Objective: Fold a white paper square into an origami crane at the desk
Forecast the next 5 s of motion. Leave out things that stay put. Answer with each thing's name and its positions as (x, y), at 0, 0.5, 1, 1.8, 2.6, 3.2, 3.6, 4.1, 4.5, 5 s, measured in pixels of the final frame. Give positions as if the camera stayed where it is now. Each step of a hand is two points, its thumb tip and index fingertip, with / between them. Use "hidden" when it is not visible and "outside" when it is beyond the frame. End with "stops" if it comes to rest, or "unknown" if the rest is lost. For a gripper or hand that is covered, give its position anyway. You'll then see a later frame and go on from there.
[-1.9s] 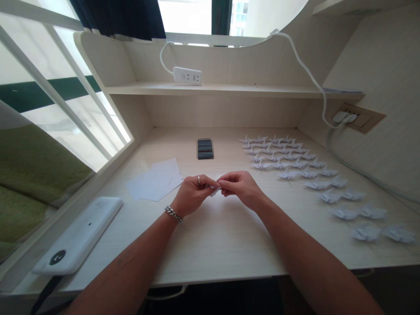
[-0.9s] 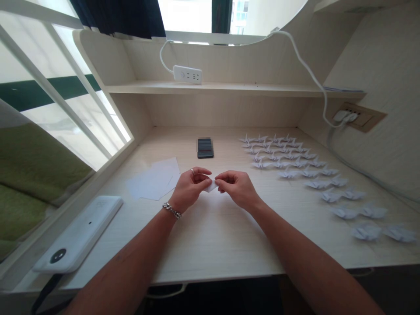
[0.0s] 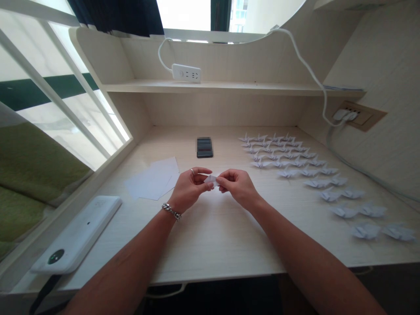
left hand: (217, 185)/(211, 174) (218, 184)/(212, 176) (219, 189)/(214, 180) (213, 177)/(206, 172) (213, 177)/(210, 180) (215, 180)/(213, 183) (215, 178)/(211, 181) (212, 176)/(209, 178) (213, 175)/(210, 178) (215, 181)/(213, 185)

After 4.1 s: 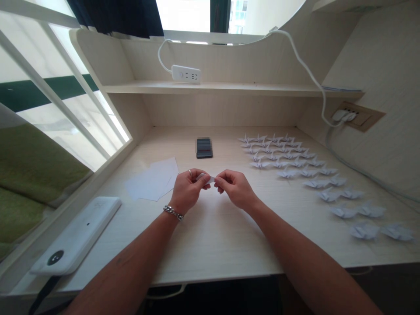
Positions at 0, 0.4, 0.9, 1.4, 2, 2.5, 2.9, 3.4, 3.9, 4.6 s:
partly folded white origami paper: (209, 179) (211, 180) (209, 183) (210, 183) (212, 180) (218, 188) (219, 186) (219, 182) (214, 179) (213, 178)
left hand: (212, 176)/(209, 179) (213, 175)/(210, 179) (215, 182)/(213, 185) (212, 179)/(210, 183) (213, 176)/(211, 180) (215, 185)/(216, 191) (215, 182)/(215, 187) (217, 190)/(221, 179) (214, 177)/(213, 183) (215, 175)/(212, 183)
right hand: (215, 179)/(216, 184) (215, 179)/(216, 184) (217, 185)/(217, 189) (218, 185)/(217, 187) (217, 178)/(218, 182) (223, 180)/(223, 184) (225, 179)/(226, 183) (222, 172)/(222, 177) (216, 179)/(222, 171) (214, 183)/(217, 176)

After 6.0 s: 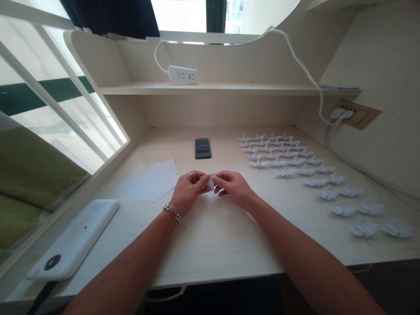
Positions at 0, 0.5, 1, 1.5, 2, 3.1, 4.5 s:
right hand: (211, 178)/(213, 182) (213, 178)/(212, 181) (213, 177)/(212, 181) (212, 178)/(212, 184) (214, 186)/(211, 179) (216, 180)/(216, 171) (215, 183)/(209, 178)

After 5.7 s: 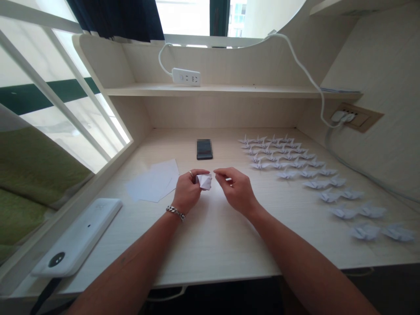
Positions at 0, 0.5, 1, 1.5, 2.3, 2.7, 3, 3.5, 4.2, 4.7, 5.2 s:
partly folded white origami paper: (205, 181) (209, 184) (208, 185) (211, 182) (212, 182) (212, 184) stops
left hand: (206, 182)/(209, 174) (214, 185)/(215, 178) (216, 184)/(215, 179) (214, 174)/(216, 179) (207, 185)/(213, 176) (210, 186)/(215, 177) (212, 183)/(213, 175) (215, 178)/(213, 176) (215, 181)/(216, 178) (216, 186)/(218, 177) (217, 182)/(216, 178)

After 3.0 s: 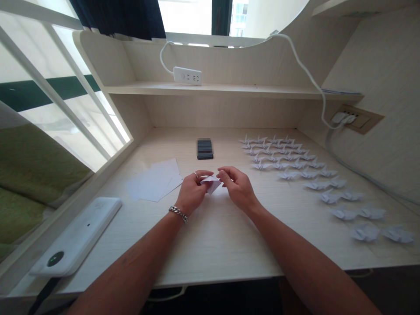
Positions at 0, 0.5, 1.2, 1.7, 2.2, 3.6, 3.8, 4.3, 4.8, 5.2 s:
left hand: (213, 182)/(214, 175) (217, 178)/(215, 176) (216, 180)/(217, 178) (217, 185)/(219, 177) (218, 182)/(218, 177) (220, 188)/(216, 194) (219, 189)/(215, 194) (217, 182)/(215, 177) (218, 187)/(217, 178) (220, 180)/(215, 179)
right hand: (220, 173)/(217, 171) (218, 176)/(214, 177) (214, 183)/(213, 179) (217, 183)/(216, 179) stops

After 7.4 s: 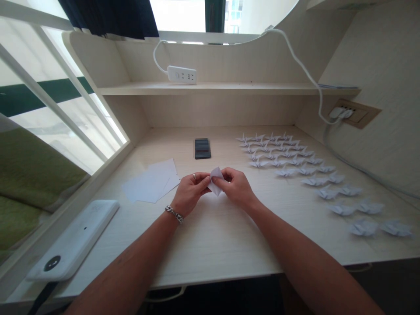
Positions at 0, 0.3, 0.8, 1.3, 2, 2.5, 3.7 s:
partly folded white origami paper: (215, 181) (215, 181) (215, 182) (215, 183) (214, 183) (213, 183) (212, 194)
left hand: (214, 178)/(215, 177) (214, 179)/(213, 178) (213, 178)/(214, 181) (214, 181)/(213, 181) (214, 180)/(212, 182) (214, 181)/(213, 181) (218, 188)/(215, 194)

